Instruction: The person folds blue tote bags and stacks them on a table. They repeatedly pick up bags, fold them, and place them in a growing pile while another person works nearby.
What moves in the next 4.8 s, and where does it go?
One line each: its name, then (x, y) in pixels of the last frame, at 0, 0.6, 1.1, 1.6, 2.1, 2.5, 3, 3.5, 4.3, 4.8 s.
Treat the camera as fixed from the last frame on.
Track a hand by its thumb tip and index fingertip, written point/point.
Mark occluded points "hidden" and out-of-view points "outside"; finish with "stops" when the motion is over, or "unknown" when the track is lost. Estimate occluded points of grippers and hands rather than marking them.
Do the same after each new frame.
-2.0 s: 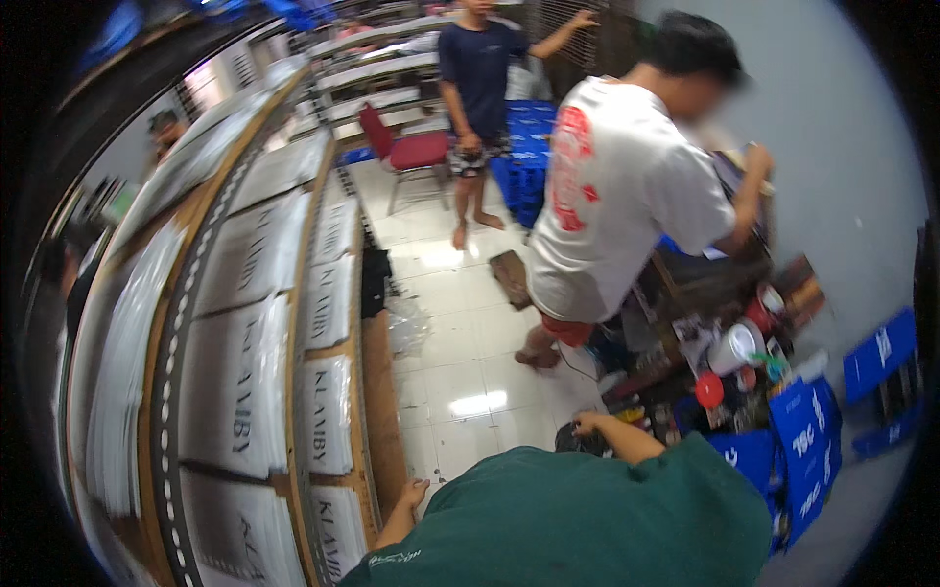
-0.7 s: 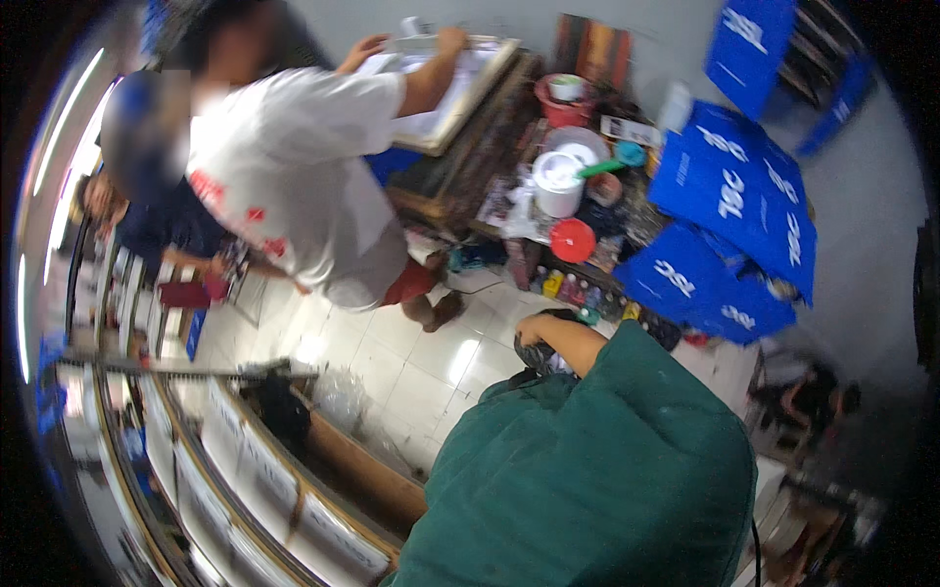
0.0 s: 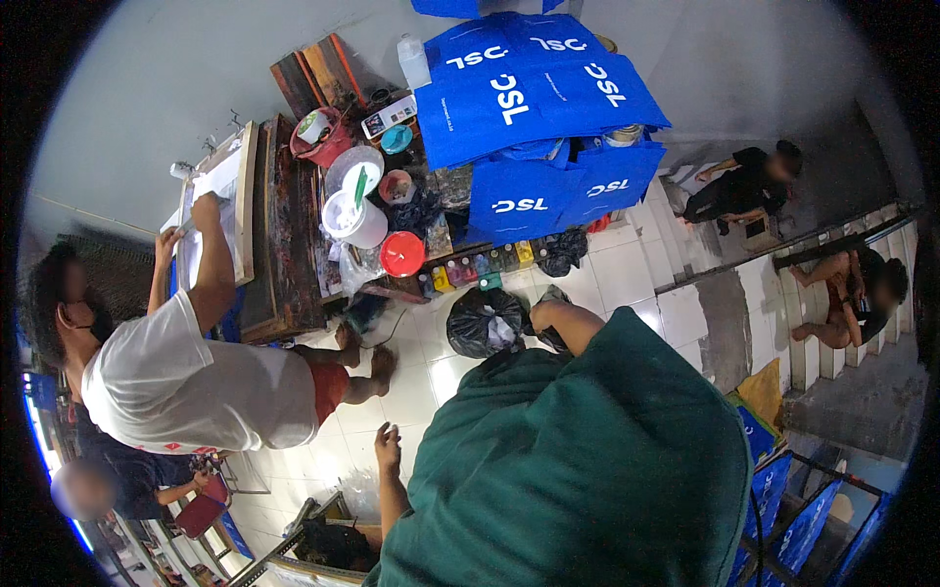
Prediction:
blue printed tote bag: hidden hidden (168, 352) (168, 352) (193, 344) (330, 570) outside (376, 560) outside outside
left hand: (396, 428)/(390, 423) (450, 482)/(448, 486) (520, 494)/(521, 496) (526, 507)/(526, 509) (460, 487)/(460, 483) (342, 490)/(349, 444) (398, 554)/(383, 546) (360, 567)/(364, 568) outside outside
right hand: (540, 335)/(540, 325) (476, 342)/(466, 337) (339, 381)/(333, 374) (258, 291)/(243, 275) (260, 294)/(247, 281) (269, 458)/(270, 469) (315, 541)/(314, 549) unknown

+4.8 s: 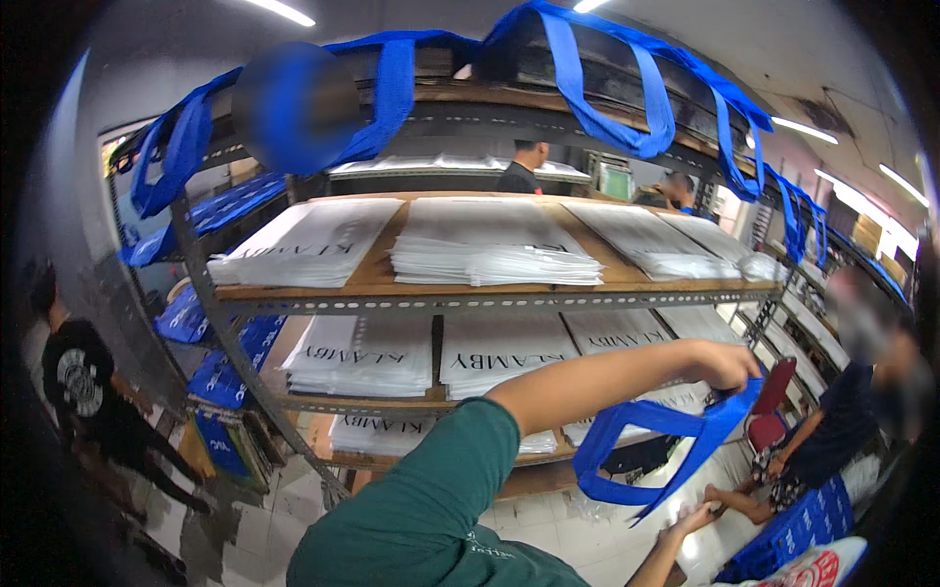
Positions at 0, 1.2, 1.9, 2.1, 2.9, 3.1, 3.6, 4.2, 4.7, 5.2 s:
blue printed tote bag: (702, 429) (782, 128) (626, 58) (650, 52) (615, 84) stops
blue printed tote bag: hidden hidden hidden hidden hidden hidden hidden outside (736, 479) (857, 243)
left hand: (734, 393)/(754, 396) outside (530, 5)/(506, 23) (545, 6)/(525, 22) (380, 458)/(357, 402) (561, 496)/(566, 477) (560, 536)/(579, 524) (625, 554)/outside (776, 428)/(802, 412) (848, 109)/(848, 106)
right hand: (715, 502)/(706, 495) (806, 75)/(788, 53) (695, 3)/outside (690, 31)/(678, 24) (797, 327)/(800, 315) (635, 466)/(653, 453) unknown

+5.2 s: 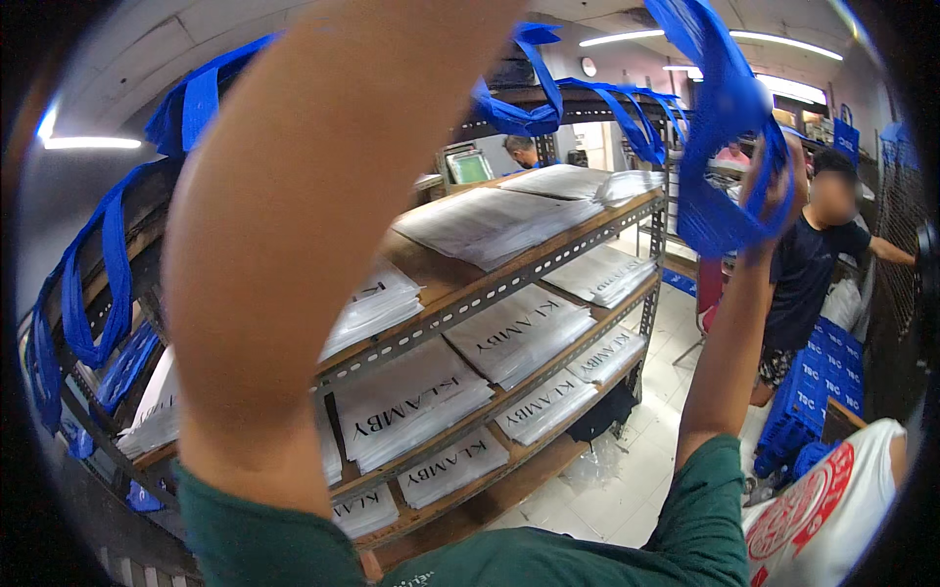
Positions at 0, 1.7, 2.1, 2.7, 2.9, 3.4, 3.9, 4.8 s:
blue printed tote bag: (723, 110) (521, 75) (517, 75) hidden hidden hidden hidden hidden
right hand: (766, 143)/(770, 131) (555, 15)/(537, 20) outside (646, 421)/(645, 416) (579, 562)/(580, 563) (646, 494)/(658, 486) (722, 466)/(729, 467) (727, 482)/(731, 488)

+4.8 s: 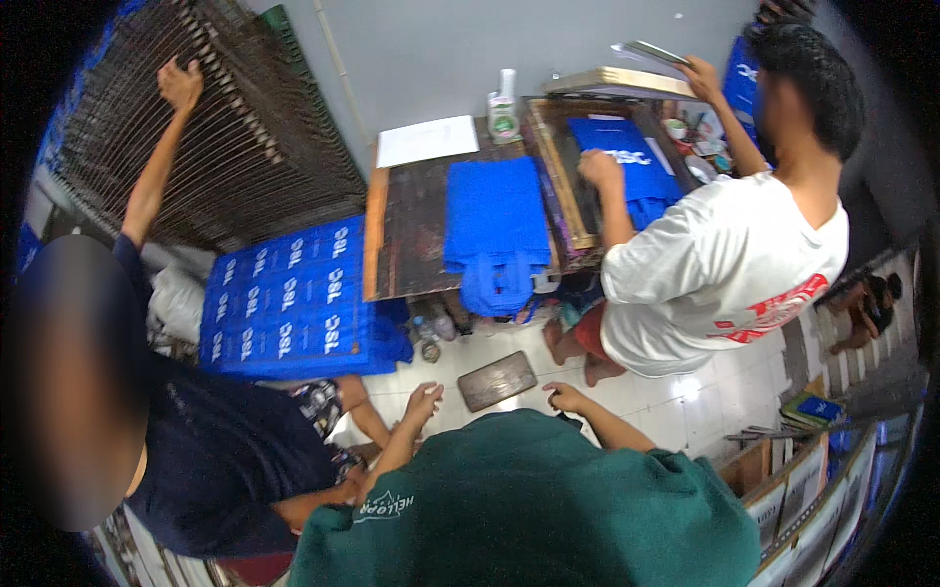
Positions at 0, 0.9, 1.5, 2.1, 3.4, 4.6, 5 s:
blue printed tote bag: (624, 164) (519, 190) (530, 369) (720, 436) hidden hidden hidden
left hand: (441, 389)/(436, 386) (499, 224)/(501, 207) (482, 366)/(509, 345) (597, 419)/(655, 395) (642, 520)/(667, 520) (583, 410)/(590, 407) (493, 361)/(498, 365)
right hand: (551, 401)/(542, 389) (564, 504)/(569, 491) (583, 423)/(555, 407) (811, 471)/(847, 417) unknown

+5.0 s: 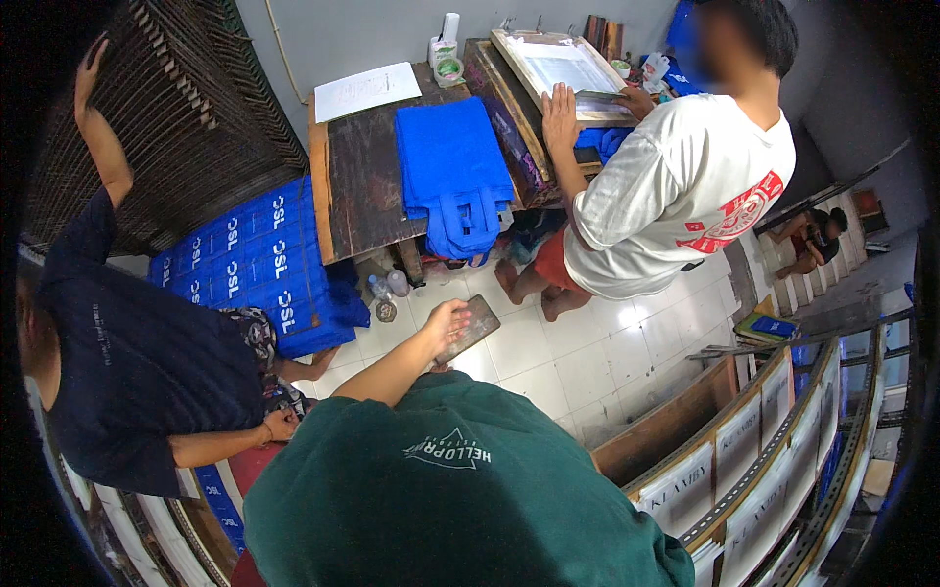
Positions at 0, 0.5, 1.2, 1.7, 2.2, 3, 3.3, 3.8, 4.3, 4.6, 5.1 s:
blue printed tote bag: hidden (551, 97) (425, 121) (488, 277) (647, 371) hidden hidden hidden hidden hidden hidden
left hand: (452, 303)/(456, 307) (460, 232)/(458, 228) (416, 149)/(416, 153) (447, 286)/(446, 263) (549, 400)/(572, 367) (583, 453)/(603, 442) (580, 451)/(598, 439) (576, 453)/(593, 442) (558, 426)/(564, 418) (521, 378)/(514, 364) (391, 396)/(377, 390)
right hand: (545, 433)/(547, 419) (584, 427)/(594, 411) (551, 456)/(559, 443) (562, 334)/(521, 323) (720, 378)/(728, 324) unknown

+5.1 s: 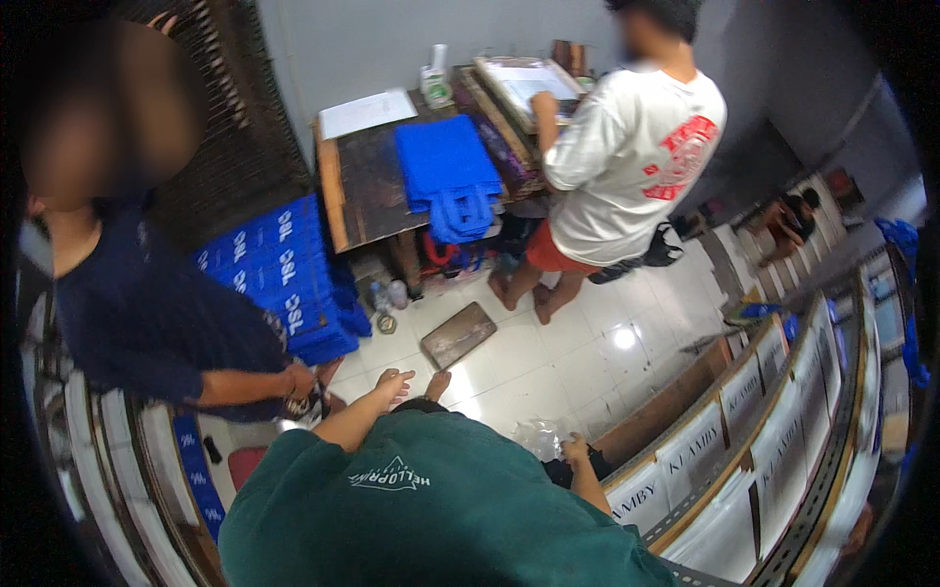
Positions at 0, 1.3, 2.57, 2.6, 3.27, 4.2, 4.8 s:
blue printed tote bag: hidden hidden (306, 215) (306, 215) (279, 295) (122, 317) (120, 347)
red padded chair: (247, 465) (247, 465) (247, 465) (247, 465) hidden hidden (262, 442)
left hand: (411, 375)/(397, 375) (323, 483)/(319, 476) (216, 388)/(221, 391) (211, 369)/(221, 372) (152, 256)/(179, 267) (93, 368)/(101, 366) (97, 393)/(101, 397)
right hand: (560, 445)/(570, 431) (376, 411)/(370, 393) (279, 374)/(282, 349) (282, 373)/(285, 349) (233, 362)/(229, 360) (277, 425)/(279, 410) (261, 421)/(276, 412)

